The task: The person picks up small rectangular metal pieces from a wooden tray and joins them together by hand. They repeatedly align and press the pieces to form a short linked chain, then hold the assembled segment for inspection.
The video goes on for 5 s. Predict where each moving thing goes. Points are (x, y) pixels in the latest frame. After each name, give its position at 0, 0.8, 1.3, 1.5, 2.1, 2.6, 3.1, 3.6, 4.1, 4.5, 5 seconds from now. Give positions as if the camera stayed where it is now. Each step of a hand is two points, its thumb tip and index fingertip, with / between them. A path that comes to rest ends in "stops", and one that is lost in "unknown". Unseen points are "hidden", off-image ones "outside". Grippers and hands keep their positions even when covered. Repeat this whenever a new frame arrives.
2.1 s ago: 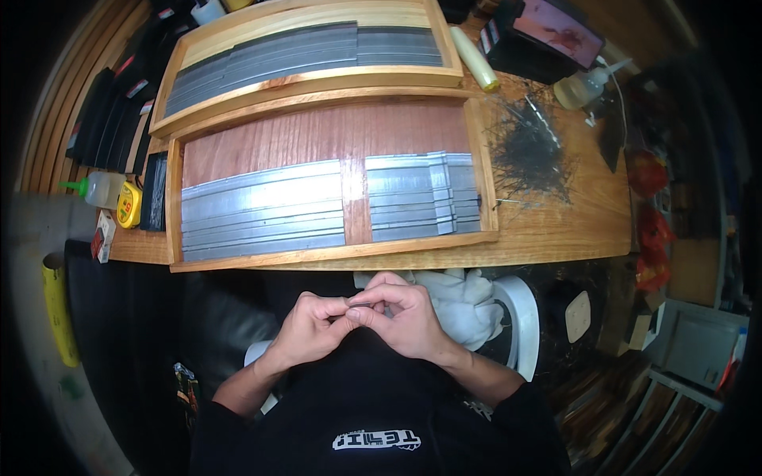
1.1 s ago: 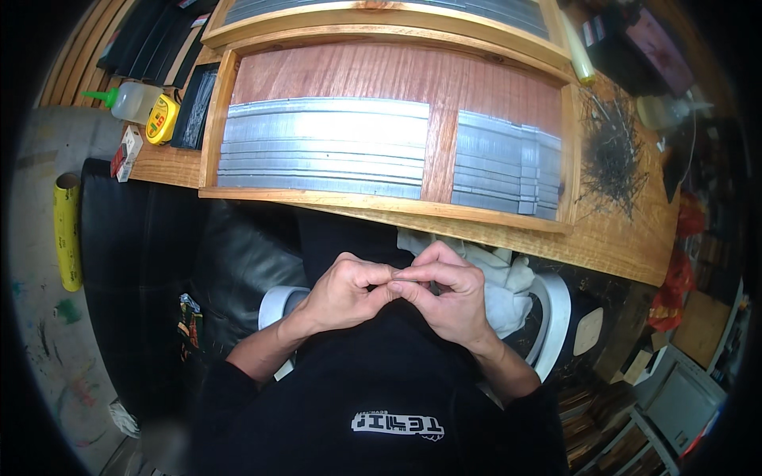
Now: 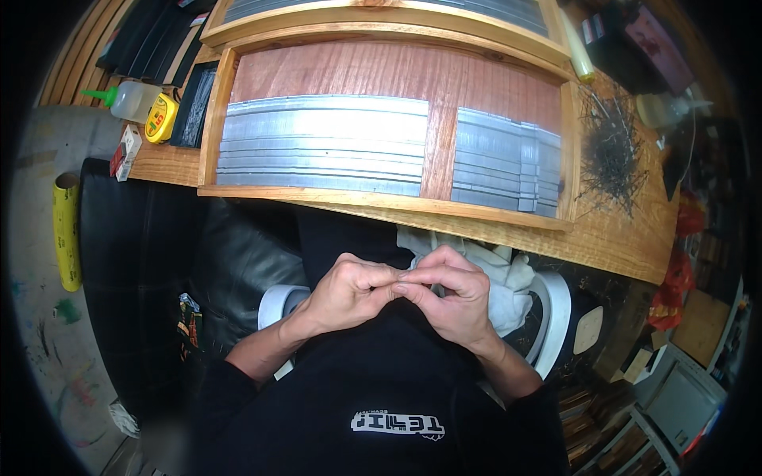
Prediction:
stack of short gray metal strips: (398, 282) (400, 281) (431, 269) (439, 263) (427, 285) (422, 290) (420, 274) (414, 280) stops
left hand: (403, 290)/(413, 277) (412, 292)/(416, 281) (425, 272)/(439, 248) (437, 272)/(451, 244) (434, 295)/(445, 279) (432, 289)/(441, 285) (429, 276)/(434, 273) (423, 288)/(431, 277) (422, 293)/(426, 284) stops
right hand: (397, 290)/(401, 276) (402, 285)/(405, 274) (616, 236)/(628, 228) (606, 240)/(619, 232) (432, 295)/(433, 278) (426, 265)/(422, 261) (419, 261)/(415, 255) (413, 288)/(412, 272) (412, 294)/(413, 280) stops

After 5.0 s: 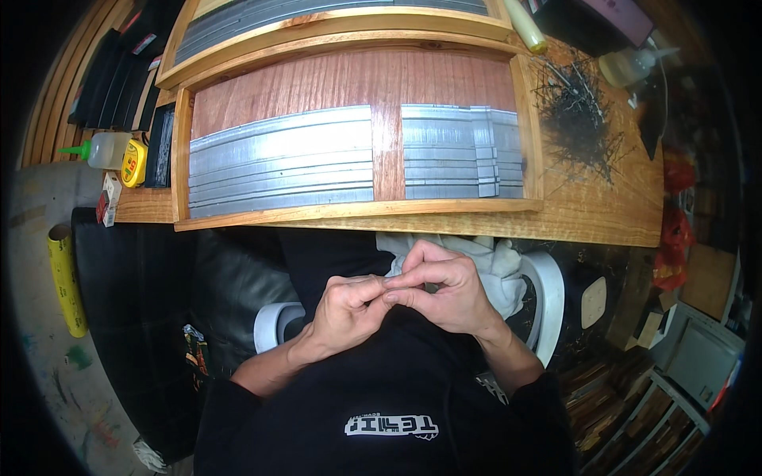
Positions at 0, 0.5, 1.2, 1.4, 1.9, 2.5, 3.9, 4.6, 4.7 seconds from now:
stack of short gray metal strips: (388, 288) (388, 288) (390, 287) (388, 286) (389, 286) (387, 286) (386, 286) (378, 274) (384, 269)
left hand: (397, 293)/(403, 284) (394, 295)/(402, 285) (394, 290)/(403, 279) (394, 288)/(401, 277) (393, 290)/(399, 280) (393, 292)/(397, 280) (394, 290)/(400, 280) (394, 276)/(399, 266) (398, 274)/(403, 265)
right hand: (388, 298)/(386, 284) (387, 299)/(386, 282) (387, 297)/(389, 273) (395, 294)/(402, 275) (398, 291)/(406, 282) (397, 290)/(404, 281) (398, 287)/(403, 279) (523, 238)/(527, 237) (568, 210)/(571, 210)

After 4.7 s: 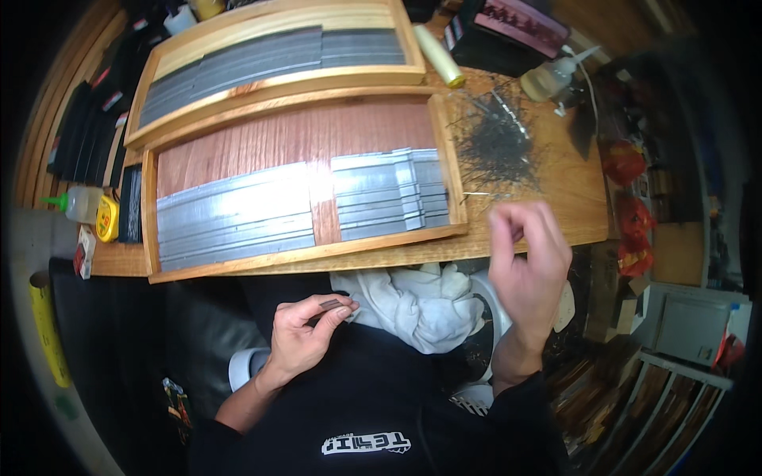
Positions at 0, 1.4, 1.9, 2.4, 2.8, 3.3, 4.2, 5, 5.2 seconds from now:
stack of short gray metal strips: (333, 306) (344, 310) (365, 302) (366, 312) (361, 303) (358, 327) (353, 334) stops
left hand: (347, 309)/(350, 301) (353, 317)/(356, 296) (335, 286)/(352, 276) (369, 310)/(372, 303) (367, 301)/(371, 299) (366, 321)/(373, 321) (361, 331)/(367, 299) (363, 334)/(369, 313) (364, 335)/(370, 315)
right hand: (485, 228)/(487, 228) (361, 344)/(350, 339) (367, 337)/(358, 335) (369, 351)/(358, 349) (362, 350)/(355, 344) (370, 305)/(366, 303) (376, 303)/(377, 296) (371, 308)/(377, 301) (374, 310)/(377, 304)

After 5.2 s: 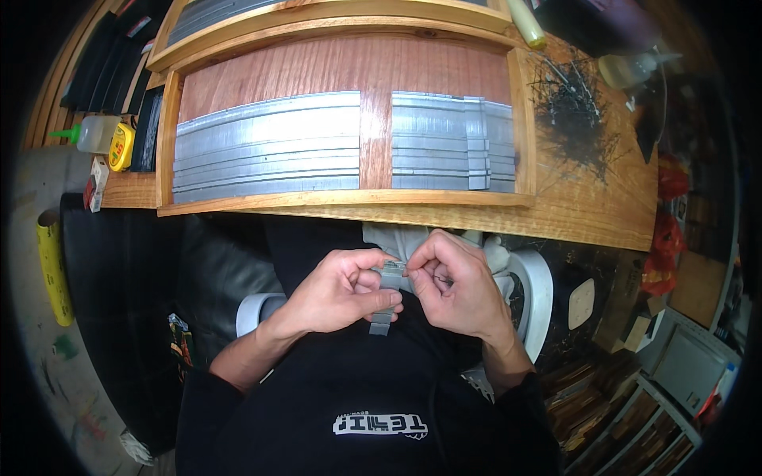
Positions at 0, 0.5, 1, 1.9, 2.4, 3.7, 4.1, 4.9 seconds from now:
stack of short gray metal strips: (386, 299) (385, 297) (385, 298) (365, 261) (359, 261) (389, 268) (391, 293) (388, 271)
left hand: (397, 299)/(407, 277) (397, 297)/(405, 277) (398, 298)/(399, 291) (368, 256)/(368, 238) (360, 253)/(362, 237) (400, 269)/(405, 264) (404, 292)/(410, 293) (397, 263)/(407, 261)
right hand: (414, 273)/(419, 267) (416, 280)/(417, 279) (415, 281)/(415, 272) (392, 275)/(401, 267) (397, 293)/(389, 274) (396, 320)/(397, 312) (393, 261)/(387, 261) (389, 243)/(381, 244)

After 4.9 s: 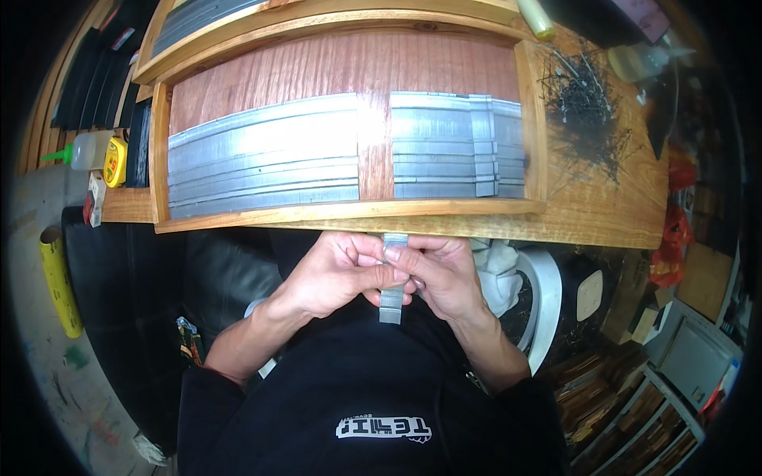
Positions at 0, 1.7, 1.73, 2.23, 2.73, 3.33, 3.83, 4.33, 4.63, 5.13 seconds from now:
stack of short gray metal strips: (393, 278) (393, 297) (393, 297) (394, 299) (395, 297) (400, 283) (396, 272) (389, 282) stops
left hand: (402, 271)/(412, 267) (404, 294)/(407, 295) (404, 294)/(407, 295) (403, 299)/(408, 299) (404, 295)/(407, 296) (408, 296)/(414, 289) (389, 250)/(415, 237) (399, 280)/(407, 277) (400, 268)/(408, 265) (400, 279)/(409, 270)
right hand: (393, 250)/(384, 251) (395, 273)/(398, 255) (395, 273)/(398, 255) (402, 275)/(397, 267) (417, 271)/(412, 269) (437, 284)/(435, 276) (395, 274)/(383, 256) (392, 259)/(384, 259) (390, 246)/(381, 251) (390, 255)/(381, 253)

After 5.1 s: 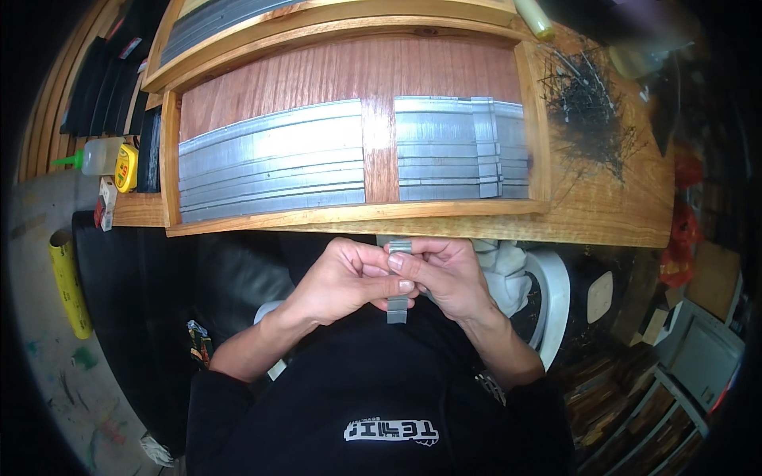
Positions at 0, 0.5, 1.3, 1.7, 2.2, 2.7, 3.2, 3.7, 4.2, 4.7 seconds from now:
stack of short gray metal strips: (399, 282) (397, 279) (397, 302) stops
left hand: (408, 282)/(416, 273) (405, 270)/(415, 267) (405, 296)/(414, 292) (404, 297)/(415, 292) (403, 297)/(411, 294) (403, 298)/(411, 295) stops
right hand: (398, 258)/(389, 257) (395, 250)/(387, 252) (392, 278)/(383, 269) (391, 280)/(385, 269) (395, 279)/(392, 257) (395, 279)/(396, 261) (396, 276)/(398, 260) (397, 276)/(399, 263) (397, 275)/(399, 259) (401, 274)/(400, 272)

